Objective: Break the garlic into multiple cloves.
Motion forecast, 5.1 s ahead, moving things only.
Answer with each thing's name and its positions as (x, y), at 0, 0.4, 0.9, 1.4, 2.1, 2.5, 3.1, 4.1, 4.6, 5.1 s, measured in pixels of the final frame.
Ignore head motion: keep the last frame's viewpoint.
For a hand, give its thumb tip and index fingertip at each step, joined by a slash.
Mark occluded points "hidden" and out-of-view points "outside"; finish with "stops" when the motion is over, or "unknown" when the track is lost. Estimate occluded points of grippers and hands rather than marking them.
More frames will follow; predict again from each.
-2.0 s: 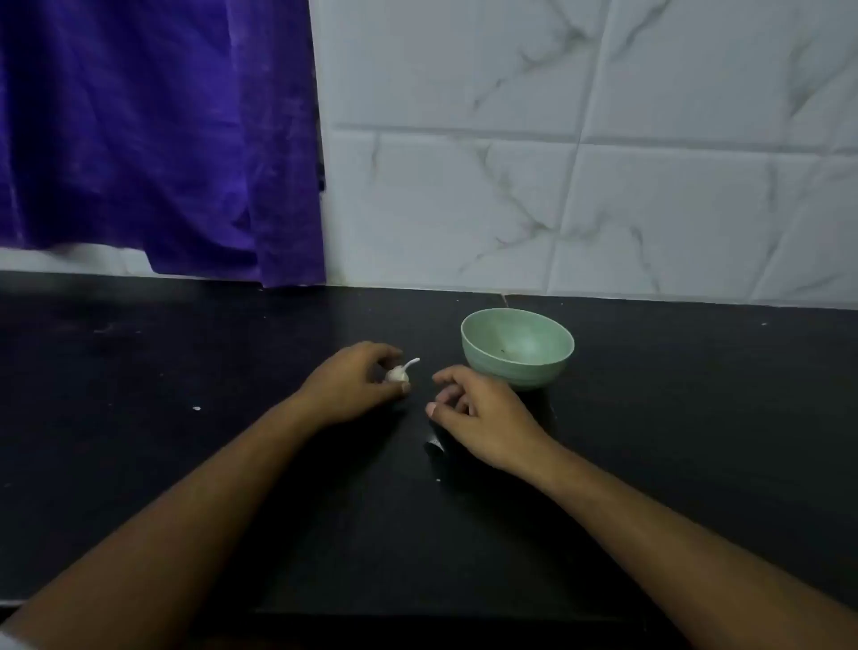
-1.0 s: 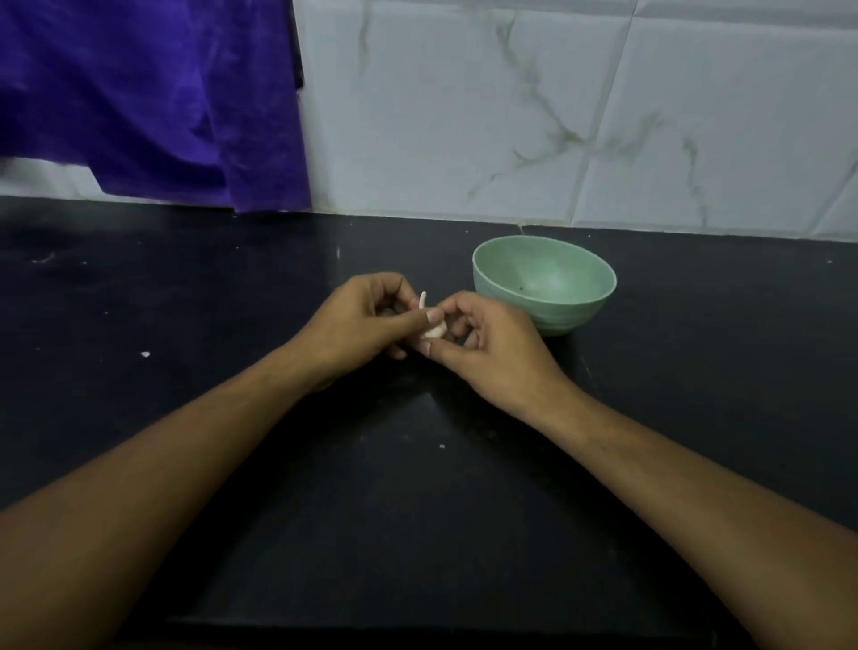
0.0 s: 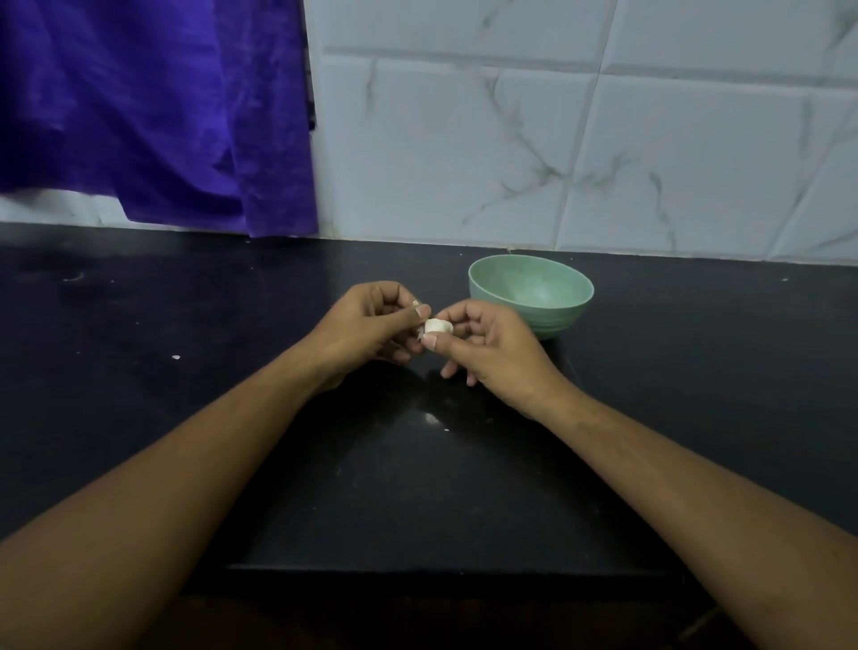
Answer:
white garlic bulb: (437, 328) (434, 333) (429, 338) (430, 320) (430, 321) (450, 325) (450, 329) (445, 344) (451, 351) (462, 344)
large garlic clove with a thin tip: hidden hidden hidden hidden hidden (419, 321) (422, 328) (422, 324) (427, 334) (431, 346)
left hand: (427, 312)/(421, 323) (430, 305)/(414, 343) (432, 301)/(408, 348) (428, 284)/(409, 334) (423, 288)/(412, 329) (419, 297)/(408, 331) (431, 306)/(407, 339) (424, 303)/(412, 323) (425, 319)/(425, 326) (412, 323)/(414, 321)
right hand: (427, 338)/(435, 327) (426, 345)/(427, 330) (411, 349)/(427, 353) (422, 332)/(412, 329) (429, 334)/(423, 316) (438, 343)/(436, 319) (428, 330)/(430, 343) (429, 323)/(420, 339) (430, 336)/(428, 355) (434, 359)/(437, 359)

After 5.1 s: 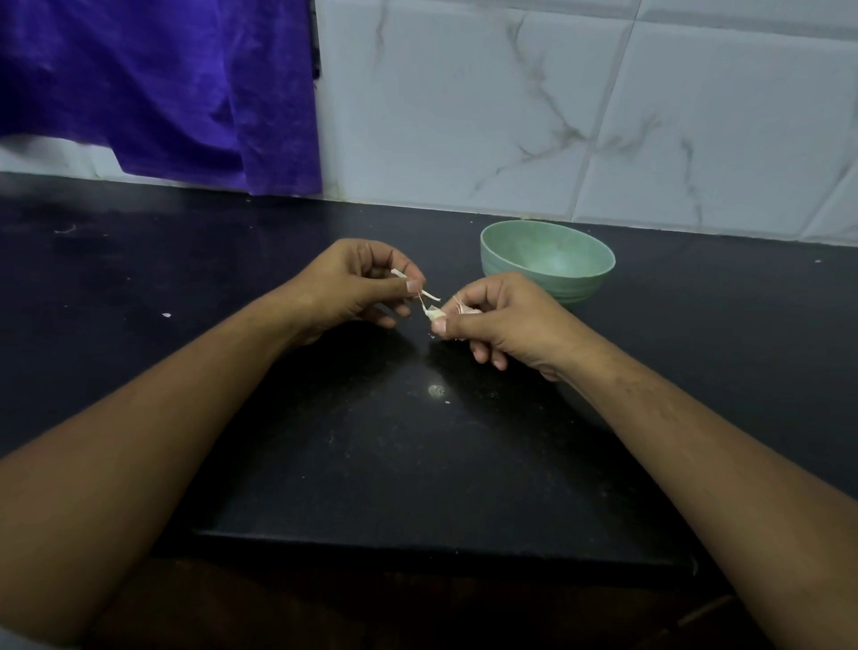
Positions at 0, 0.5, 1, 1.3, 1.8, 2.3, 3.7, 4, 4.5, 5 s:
white garlic bulb: (468, 314) (479, 317) (480, 317) (481, 314) (474, 312) (449, 311) (448, 310) (447, 309) (452, 312) (452, 315)
large garlic clove with a thin tip: (434, 315) (443, 319) (438, 322) (439, 323) (434, 376) stops
dry garlic stem: (417, 287) (409, 285) (438, 308) (438, 308) (438, 308) hidden hidden hidden hidden hidden
left hand: (416, 290)/(418, 287) (413, 290)/(424, 281) (423, 296)/(422, 285) (432, 327)/(434, 315) (429, 332)/(437, 321) (443, 311)/(435, 304) (437, 327)/(427, 305) (437, 323)/(428, 306) (438, 330)/(430, 311) (439, 329)/(432, 312)
right hand: (437, 329)/(441, 329) (443, 330)/(449, 333) (440, 333)/(446, 334) (445, 328)/(450, 334) (466, 332)/(453, 299) (442, 331)/(446, 303) (446, 312)/(444, 300) (447, 313)/(444, 301) (454, 329)/(447, 305) (450, 323)/(450, 309)

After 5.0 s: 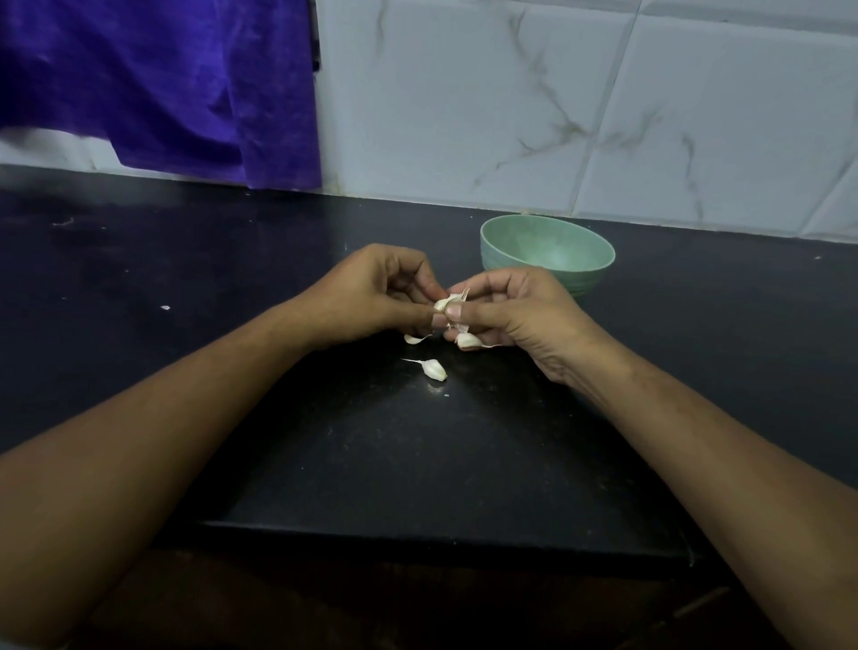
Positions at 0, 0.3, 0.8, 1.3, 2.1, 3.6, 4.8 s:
garlic clove: (468, 342) (467, 345) (473, 345) (470, 362) stops
left hand: (438, 322)/(431, 306) (444, 320)/(439, 307) (446, 312)/(441, 302) (447, 312)/(444, 301) (447, 305)/(449, 307) (457, 309)/(453, 298) (449, 299)/(447, 304)

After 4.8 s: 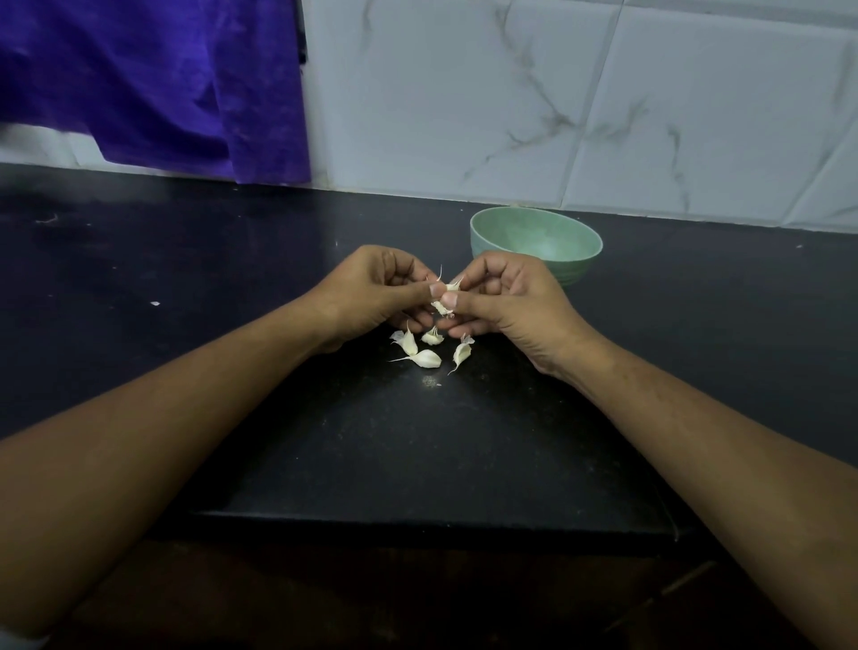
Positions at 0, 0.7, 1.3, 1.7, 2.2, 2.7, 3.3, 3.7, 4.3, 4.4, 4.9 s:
left hand: (440, 291)/(438, 295) (440, 290)/(439, 293) (440, 294)/(438, 294) (438, 284)/(439, 286) (441, 293)/(437, 288) (452, 304)/(444, 302) (457, 302)/(448, 304) (458, 302)/(444, 300) (436, 296)/(439, 296) (435, 296)/(439, 295) (426, 282)/(426, 277)
right hand: (446, 304)/(455, 293) (446, 306)/(452, 296) (449, 298)/(456, 294) (452, 291)/(459, 287) (448, 301)/(455, 292) (457, 307)/(465, 302) (467, 305)/(472, 302) (456, 302)/(462, 297) (467, 300)/(468, 296) (469, 300)/(470, 297) (462, 302)/(457, 298)

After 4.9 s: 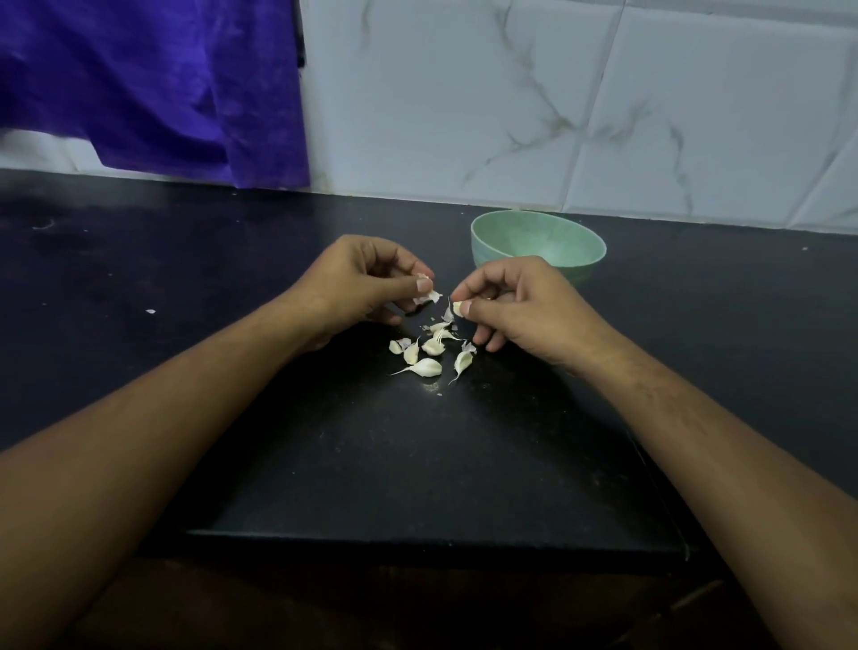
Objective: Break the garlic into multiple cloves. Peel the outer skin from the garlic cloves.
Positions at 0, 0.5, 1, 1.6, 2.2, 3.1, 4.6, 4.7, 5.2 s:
white garlic bulb: (459, 308) (457, 309) (448, 293) (444, 286) (450, 288) (469, 274) (443, 283) stops
left hand: (426, 288)/(426, 283) (396, 258)/(407, 245) (447, 299)/(441, 291) (445, 296)/(432, 289) (435, 297)/(431, 288) (453, 325)/(464, 323) (435, 291)/(433, 277) (435, 289)/(435, 277) (436, 282)/(434, 279)
right hand: (463, 308)/(457, 304) (462, 313)/(456, 305) (457, 303)/(456, 293) (451, 298)/(449, 277) (458, 301)/(442, 278) (471, 286)/(461, 269) (448, 296)/(451, 280) (449, 295)/(448, 278) (447, 292)/(450, 286)

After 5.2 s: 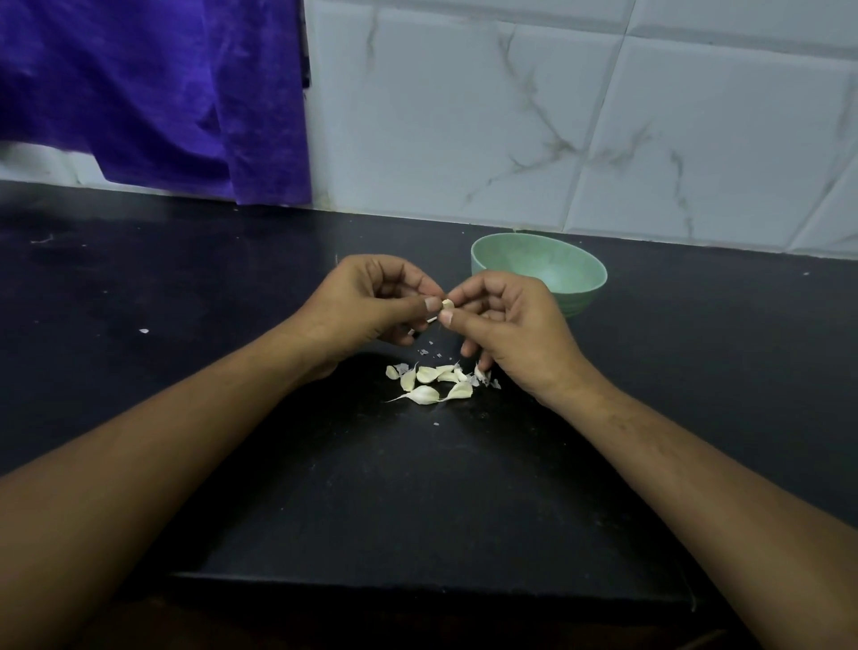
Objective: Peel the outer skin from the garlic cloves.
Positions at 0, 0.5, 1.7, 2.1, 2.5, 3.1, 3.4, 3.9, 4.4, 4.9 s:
white garlic bulb: (446, 306) (448, 304) (445, 314) (443, 319) (439, 303) (457, 287) (463, 288) (451, 290) (441, 300) (436, 305)
left hand: (435, 307)/(434, 303) (439, 303)/(435, 311) (433, 314)/(427, 324) (429, 322)/(431, 331) (427, 309)/(424, 318) (417, 301)/(413, 315) (422, 305)/(422, 317) (421, 298)/(433, 306) (436, 291)/(430, 310) (428, 295)/(425, 314)
right hand: (446, 316)/(449, 310) (445, 318)/(451, 304) (444, 324)/(448, 320) (445, 326)/(447, 322) (438, 314)/(442, 304) (457, 295)/(458, 285) (464, 296)/(461, 285) (459, 297)/(446, 285) (449, 306)/(442, 299) (446, 307)/(438, 302)

